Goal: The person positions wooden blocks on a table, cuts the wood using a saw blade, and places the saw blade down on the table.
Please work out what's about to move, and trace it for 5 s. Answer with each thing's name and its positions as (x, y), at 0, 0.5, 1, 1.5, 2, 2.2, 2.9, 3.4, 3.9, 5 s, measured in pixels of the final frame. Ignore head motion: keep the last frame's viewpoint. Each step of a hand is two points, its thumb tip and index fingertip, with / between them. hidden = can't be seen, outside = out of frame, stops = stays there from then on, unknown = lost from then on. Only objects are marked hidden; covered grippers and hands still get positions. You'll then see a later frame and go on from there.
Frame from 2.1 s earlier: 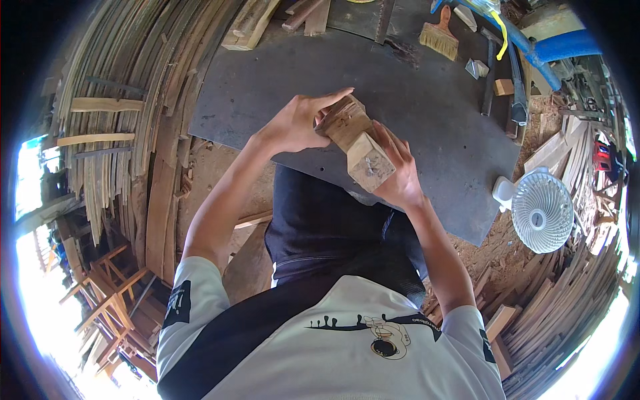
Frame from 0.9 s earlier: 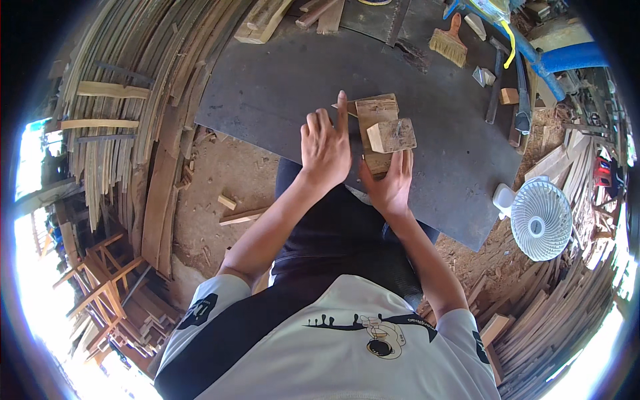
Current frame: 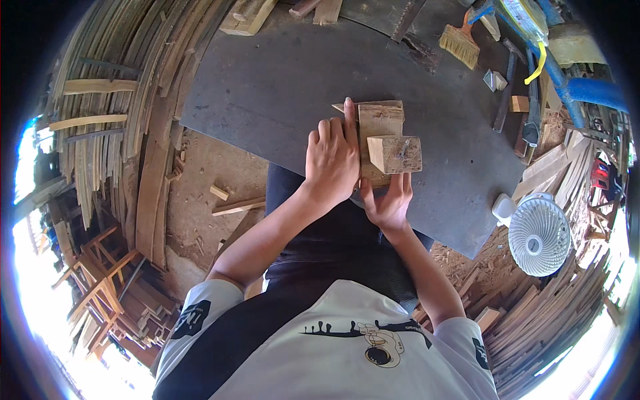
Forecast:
wooden block assembly: (386, 146) (383, 146) (383, 147) (383, 142) (377, 136) (378, 141) (400, 136) stops
saw blade with black wrapped handle: (533, 106) (533, 106) (533, 106) (533, 106) (533, 106) (533, 106) (533, 106) (533, 106) (529, 97) (476, 184)
left hand: (349, 155)/(346, 103) (345, 154)/(346, 102) (345, 155)/(346, 103) (346, 152)/(348, 102) (346, 141)/(347, 98) (337, 136)/(333, 96) (328, 46)/(327, 26) (355, 117)/(362, 106) (339, 152)/(344, 138) (434, 158)/(396, 114)
right hand: (364, 179)/(395, 147) (365, 178)/(396, 147) (363, 180)/(395, 148) (365, 175)/(398, 144) (364, 171)/(402, 138) (373, 180)/(405, 150) (366, 158)/(395, 111) (389, 144)/(416, 111) (522, 110)/(533, 108) (464, 214)/(459, 221)

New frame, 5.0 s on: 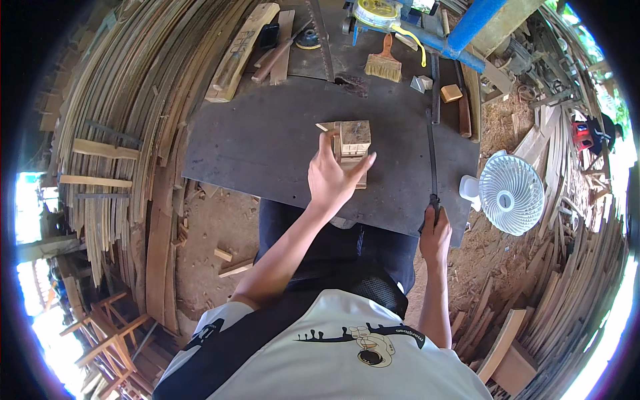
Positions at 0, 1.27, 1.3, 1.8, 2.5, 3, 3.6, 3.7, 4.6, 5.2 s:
wooden block assembly: (352, 147) (315, 161) (316, 161) (327, 164) stops
saw blade with black wrapped handle: (433, 175) (325, 160) (325, 160) (327, 158) (323, 152) (331, 160) (330, 159) (326, 150) (339, 168) (328, 154)
left hand: (377, 158)/(339, 135) (325, 200)/(340, 192) (324, 201)/(339, 193) (325, 163)/(309, 138) (332, 159)/(315, 156) (337, 159)/(321, 157) (336, 162)/(318, 160) stops
right hand: (432, 206)/(433, 215) (355, 205)/(359, 196) (353, 205)/(357, 197) (349, 203)/(354, 197) (347, 192)/(351, 185) (357, 204)/(360, 197) (350, 197)/(355, 192) (347, 191)/(353, 186) (361, 212)/(368, 203) (350, 193)/(354, 183)

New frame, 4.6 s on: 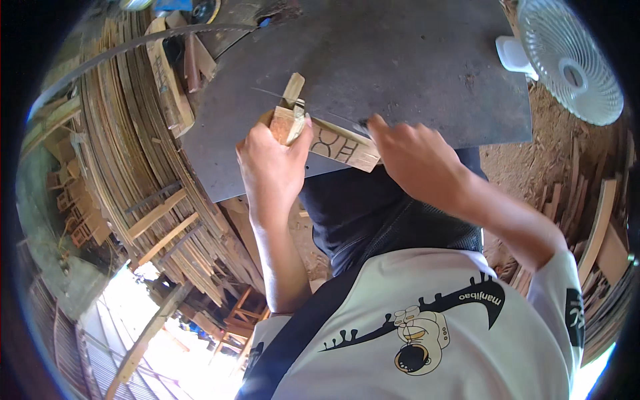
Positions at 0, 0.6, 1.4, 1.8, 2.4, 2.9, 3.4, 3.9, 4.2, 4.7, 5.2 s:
wooden block assembly: (304, 130) (301, 127) (301, 127) (299, 128) (305, 127) (308, 128) (302, 129) (318, 126) (317, 123) (320, 118) (323, 119)
saw blade with black wrapped handle: (328, 113) (306, 106) (322, 115) (300, 104) (306, 103) (321, 114) (330, 125) (341, 123) (331, 114) (334, 104) (310, 94)
left hand: (304, 118)/(286, 130) (306, 121)/(292, 130) (310, 120)/(290, 133) (310, 115)/(291, 127) (316, 116)/(298, 127) (316, 122)/(298, 131) (303, 125)/(290, 134) (319, 116)/(302, 125) (320, 113)/(304, 123) (318, 112)/(307, 116) (323, 112)/(303, 117)
right hand: (384, 148)/(386, 134) (359, 132)/(356, 119) (381, 155)/(386, 144) (359, 132)/(355, 119) (358, 134)/(359, 121) (377, 146)/(377, 135) (380, 152)/(379, 137) (392, 152)/(393, 139) (380, 138)/(379, 123) (378, 129)/(379, 117) (353, 116)/(373, 113)

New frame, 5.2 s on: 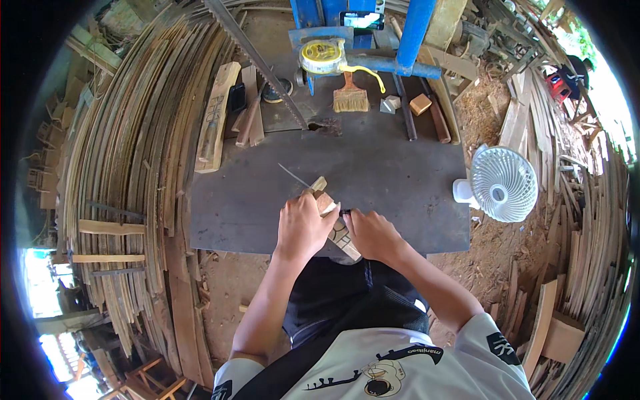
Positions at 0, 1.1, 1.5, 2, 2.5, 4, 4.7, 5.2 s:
wooden block assembly: (330, 214) (353, 180) (373, 182) (381, 193) (372, 180) (365, 182) (390, 206) (393, 196)
saw blade with black wrapped handle: (321, 195) (350, 169) (369, 170) (380, 196) (367, 169) (379, 189) (384, 188) (380, 171)
left hand: (333, 209)/(316, 208) (361, 174)/(345, 166) (378, 178)/(365, 168) (386, 186)/(373, 174) (384, 179)/(368, 171) (375, 177)/(359, 170) (395, 205)/(385, 192) (398, 191)/(384, 182)
right hand: (347, 220)/(358, 223) (375, 201)/(378, 195) (389, 208)/(393, 203) (400, 232)/(405, 225) (378, 204)/(384, 194) (388, 221)/(391, 216) (397, 223)/(401, 218) (398, 209)/(401, 203)

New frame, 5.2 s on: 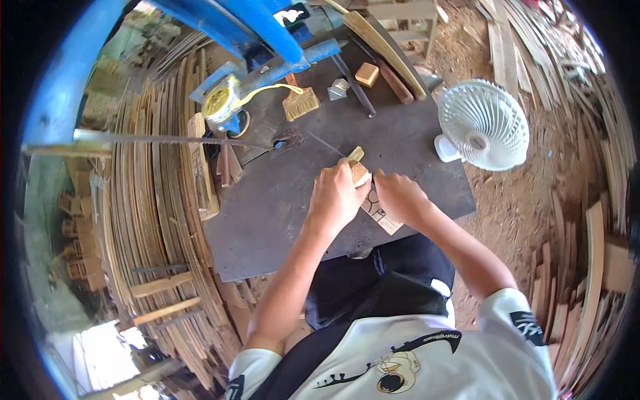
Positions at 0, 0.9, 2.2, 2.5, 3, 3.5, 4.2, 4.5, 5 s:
wooden block assembly: (365, 184) (330, 194) (328, 167) stops
saw blade with black wrapped handle: (352, 160) (354, 180) (364, 167) (364, 180) (357, 159) (374, 168) (361, 163) (356, 157) (372, 176)
left hand: (366, 177)/(351, 174) (322, 172)/(320, 166) (338, 167)/(299, 161) (332, 169)/(299, 164) (332, 170)/(299, 163) unknown
right hand: (384, 190)/(385, 184) (371, 193)/(372, 188) (367, 174)/(369, 171) (365, 183)/(365, 172) (365, 170)/(370, 165) (376, 171)/(379, 165) (363, 169)/(369, 165) (357, 164)/(361, 161) (373, 179)/(381, 175)

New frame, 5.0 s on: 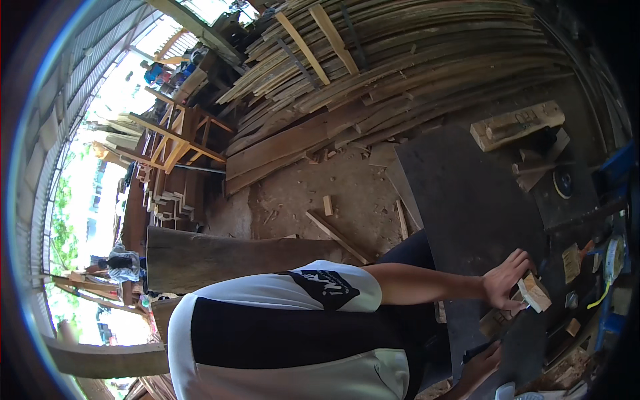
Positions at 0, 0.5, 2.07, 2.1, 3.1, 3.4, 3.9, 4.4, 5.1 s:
saw blade with black wrapped handle: (503, 333) (508, 329) (517, 318) (512, 322) (516, 317) (507, 327) (513, 319) (504, 331) (507, 324)
right hand: (502, 337)/(500, 338) (505, 337)/(505, 337) (508, 326)/(508, 324) (507, 328)/(508, 325) (510, 325)/(507, 324) (503, 336)/(503, 334) (506, 330)/(505, 329) (497, 338)/(499, 336) (499, 333)/(499, 330)

